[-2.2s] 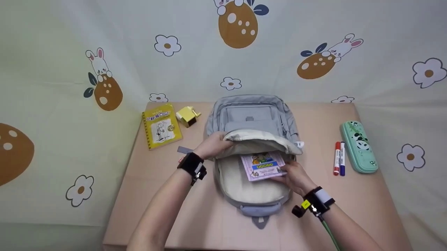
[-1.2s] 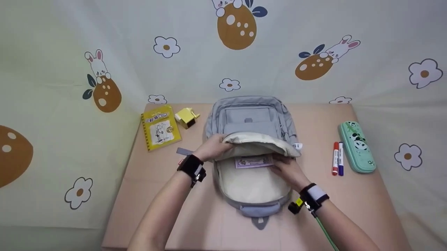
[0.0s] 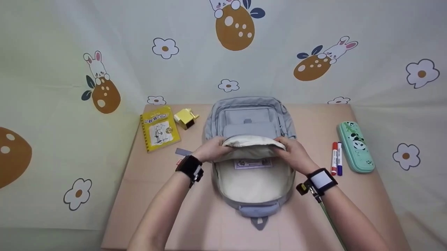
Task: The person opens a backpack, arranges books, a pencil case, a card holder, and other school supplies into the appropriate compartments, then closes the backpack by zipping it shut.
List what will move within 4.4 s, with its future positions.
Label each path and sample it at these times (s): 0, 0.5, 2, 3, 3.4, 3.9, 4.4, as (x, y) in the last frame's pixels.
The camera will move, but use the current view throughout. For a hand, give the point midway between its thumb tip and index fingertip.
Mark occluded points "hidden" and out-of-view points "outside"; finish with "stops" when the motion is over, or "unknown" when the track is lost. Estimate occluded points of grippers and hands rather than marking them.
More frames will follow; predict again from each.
yellow spiral notebook: (160, 129) (160, 129) hidden (162, 142) (163, 142) (161, 145) (172, 155)

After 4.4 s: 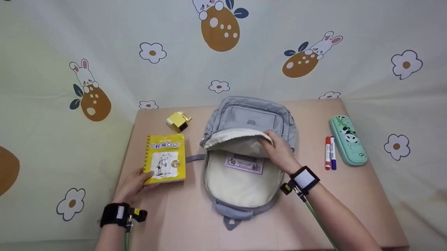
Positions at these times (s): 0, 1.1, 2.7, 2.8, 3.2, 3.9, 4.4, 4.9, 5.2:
yellow spiral notebook: (166, 159) (236, 180) (242, 168) (242, 168) hidden hidden hidden hidden hidden
left hand: (147, 171) (216, 179) (201, 163) (198, 151) (237, 178) (232, 192) (236, 207) (236, 202) (252, 196)
right hand: (256, 141) (255, 137) (255, 154) (253, 159) (253, 177) (252, 198) (251, 201) (291, 160) (293, 161)

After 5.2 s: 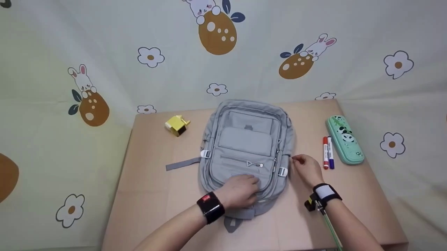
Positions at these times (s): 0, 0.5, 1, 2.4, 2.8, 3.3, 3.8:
left hand: (253, 197) (282, 190) (277, 186) (271, 191) (270, 191) (272, 194) (268, 194)
right hand: (291, 161) (286, 162) (287, 163) (292, 173) (291, 177) stops

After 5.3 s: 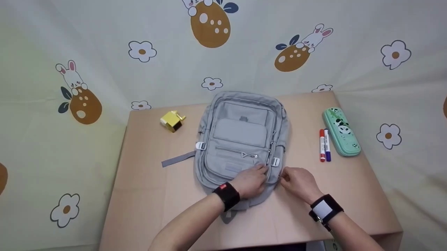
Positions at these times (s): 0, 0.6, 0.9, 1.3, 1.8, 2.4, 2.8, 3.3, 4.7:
left hand: (261, 184) (249, 193) (249, 192) (250, 191) (247, 193) (232, 198) (230, 197) (232, 192) (237, 198)
right hand: (280, 181) (281, 182) (282, 184) (278, 189) (267, 197) (269, 198) (267, 196) (259, 199) (247, 200)

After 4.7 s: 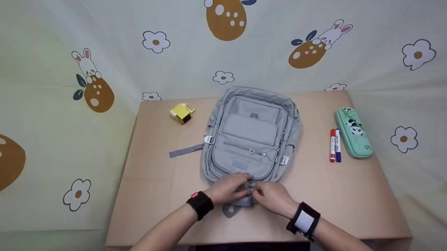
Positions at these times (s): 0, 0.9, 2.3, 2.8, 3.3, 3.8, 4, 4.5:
left hand: (245, 193) (228, 190) (241, 192) (237, 193) (222, 185) (216, 187) stops
right hand: (254, 195) (252, 196) (250, 192) (247, 194) (251, 194) (247, 194) (239, 193) (228, 192)

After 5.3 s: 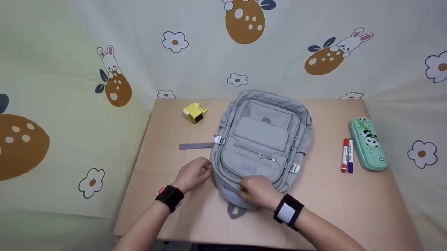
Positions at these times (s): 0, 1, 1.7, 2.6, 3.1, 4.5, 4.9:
gray backpack: (261, 148) (260, 148) (260, 148) (261, 148) (267, 153) (273, 146) (275, 144)
left hand: (206, 174) (206, 173) (206, 160) (208, 150) (220, 160) (227, 136) (227, 138)
right hand: (238, 194) (219, 180) (220, 181) (218, 180) (226, 174) (236, 160) (236, 156)

